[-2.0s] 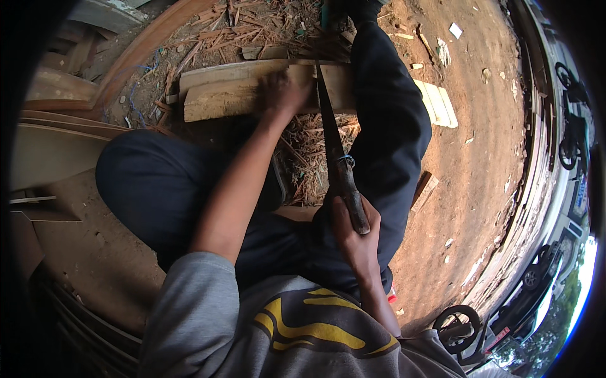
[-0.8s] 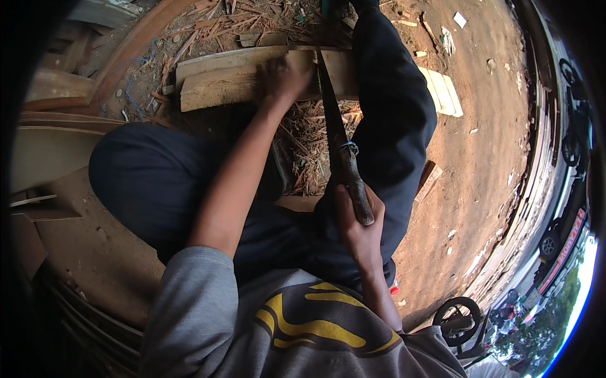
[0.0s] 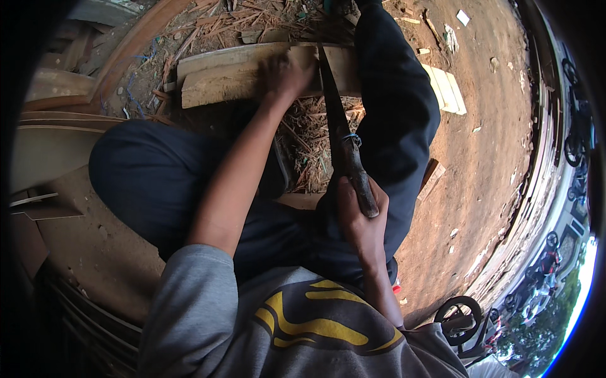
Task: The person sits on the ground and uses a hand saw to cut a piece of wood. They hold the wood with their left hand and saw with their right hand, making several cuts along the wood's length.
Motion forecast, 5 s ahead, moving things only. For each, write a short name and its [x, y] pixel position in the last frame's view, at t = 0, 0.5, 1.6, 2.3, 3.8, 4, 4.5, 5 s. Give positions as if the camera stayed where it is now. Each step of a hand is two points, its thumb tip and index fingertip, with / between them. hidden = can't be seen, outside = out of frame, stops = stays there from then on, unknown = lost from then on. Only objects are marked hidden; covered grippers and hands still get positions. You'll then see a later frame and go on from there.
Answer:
hand saw with dark wooden handle: [347, 140] [349, 152] [348, 150] [348, 148] [345, 136] [348, 144] [345, 142] [341, 120]
right hand: [343, 183]/[342, 193] [345, 192]/[343, 201] [343, 189]/[341, 202] [344, 188]/[343, 200] [342, 176]/[340, 185] [344, 184]/[343, 194] [340, 182]/[340, 194] [337, 164]/[337, 176]

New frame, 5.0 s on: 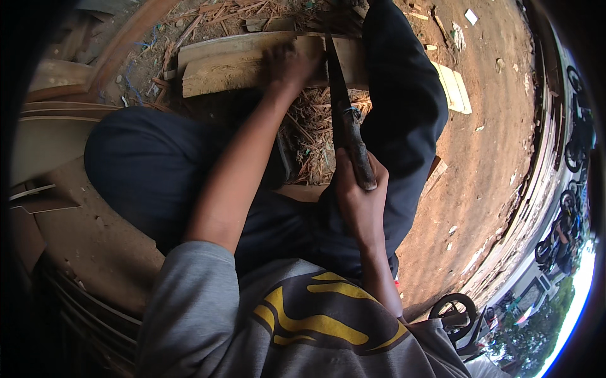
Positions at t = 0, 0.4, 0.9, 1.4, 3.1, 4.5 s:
hand saw with dark wooden handle: [347, 113] [346, 131] [354, 139] [346, 128] [345, 103] [346, 115]
left hand: [324, 58]/[295, 41] [317, 52]/[293, 32] [322, 54]/[294, 41] [308, 56]/[297, 39] [321, 57]/[305, 35] [313, 53]/[302, 48]
right hand: [342, 158]/[341, 170] [338, 176]/[337, 187] [348, 180]/[346, 190] [340, 169]/[339, 181] [340, 146]/[339, 160] [340, 154]/[338, 167]

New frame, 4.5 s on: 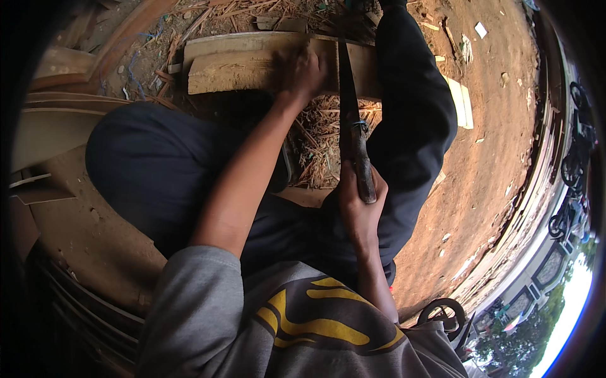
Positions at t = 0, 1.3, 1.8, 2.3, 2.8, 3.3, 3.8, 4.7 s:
hand saw with dark wooden handle: [356, 125] [356, 108] [358, 87] [355, 100] [356, 117] [356, 120] [356, 105] [353, 83]
right hand: [348, 163]/[345, 176] [349, 146]/[347, 161] [350, 125]/[348, 140] [346, 135]/[342, 153] [348, 156]/[344, 172] [347, 159]/[345, 174] [352, 141]/[348, 157] [345, 121]/[343, 137]

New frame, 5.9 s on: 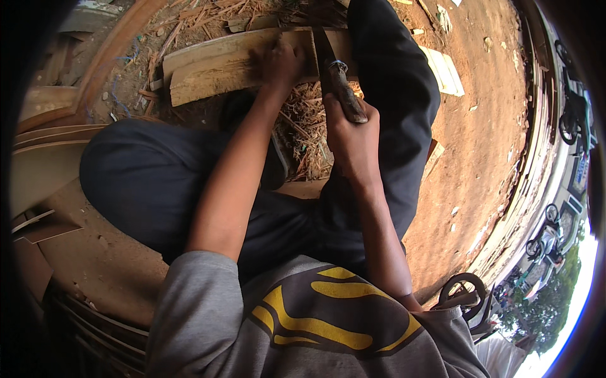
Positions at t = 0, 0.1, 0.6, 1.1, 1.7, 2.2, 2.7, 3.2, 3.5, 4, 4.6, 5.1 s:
hand saw with dark wooden handle: [334, 67] [336, 73] [341, 98] [340, 92] [333, 67] [336, 96] [337, 98] [328, 53] [340, 71] [331, 81] [332, 108] [333, 81]
left hand: [299, 48]/[287, 48] [296, 49]/[282, 48] [299, 46]/[283, 43] [300, 48]/[284, 43] [295, 47]/[284, 45] [295, 48]/[284, 40] [297, 49]/[286, 44] [292, 39]/[282, 39] [293, 37]/[278, 35] [292, 37]/[279, 32] [287, 30]/[288, 35] [287, 27]/[285, 43]
right hand: [332, 101]/[333, 121] [334, 108]/[334, 126] [337, 132]/[337, 150] [338, 130]/[340, 148] [329, 101]/[331, 118] [336, 133]/[334, 146] [338, 135]/[336, 148] [330, 80]/[333, 100] [342, 104]/[343, 120] [329, 121]/[329, 135] [326, 147]/[326, 154] [329, 120]/[327, 130]

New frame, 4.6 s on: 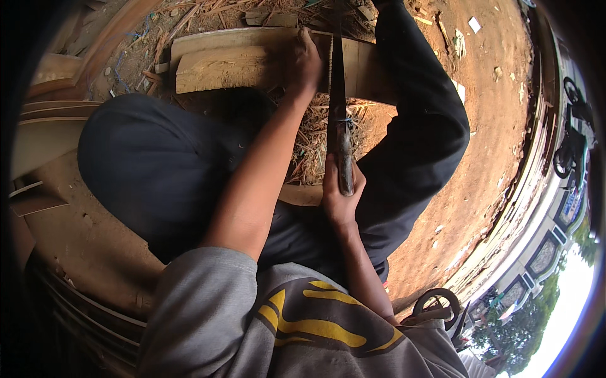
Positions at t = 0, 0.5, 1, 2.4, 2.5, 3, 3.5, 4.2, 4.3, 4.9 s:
hand saw with dark wooden handle: [342, 121] [348, 95] [346, 91] [343, 121] [349, 90] [344, 84] [345, 119] [343, 108] [343, 119] [344, 77]
left hand: [308, 32]/[306, 37] [309, 30]/[302, 44] [313, 39]/[303, 34] [302, 40]/[292, 36] [312, 32]/[303, 42] [300, 41]/[295, 28] [301, 33]/[299, 31] [303, 34]/[295, 29] [305, 37]/[299, 32] [303, 37]/[294, 34]
right hand: [330, 159]/[329, 165] [337, 133]/[334, 142] [335, 130]/[332, 141] [333, 157]/[331, 164] [337, 126]/[336, 141] [333, 119]/[331, 132] [336, 154]/[333, 162] [333, 145]/[329, 156] [332, 156]/[330, 164] [333, 112]/[331, 128]

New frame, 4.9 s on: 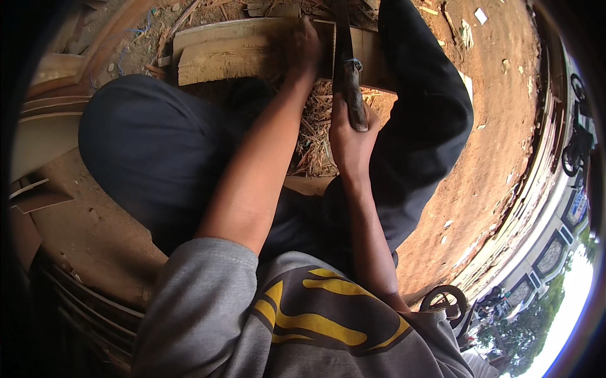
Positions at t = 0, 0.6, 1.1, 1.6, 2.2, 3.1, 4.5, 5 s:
hand saw with dark wooden handle: [349, 65] [350, 102] [352, 65] [350, 89] [347, 101] [351, 72] [346, 106] [348, 85]
left hand: [308, 27]/[300, 25] [316, 29]/[306, 26] [316, 24]/[309, 30] [317, 28]/[304, 23] [321, 29]/[311, 20] [312, 27]/[303, 34] [308, 24]/[306, 29] [317, 19]/[311, 32]
right hand: [339, 100]/[337, 117] [338, 141]/[334, 152] [344, 102]/[342, 119] [341, 126]/[337, 140] [336, 142]/[332, 149] [339, 110]/[336, 120] [332, 145]/[331, 155] [336, 115]/[335, 123]

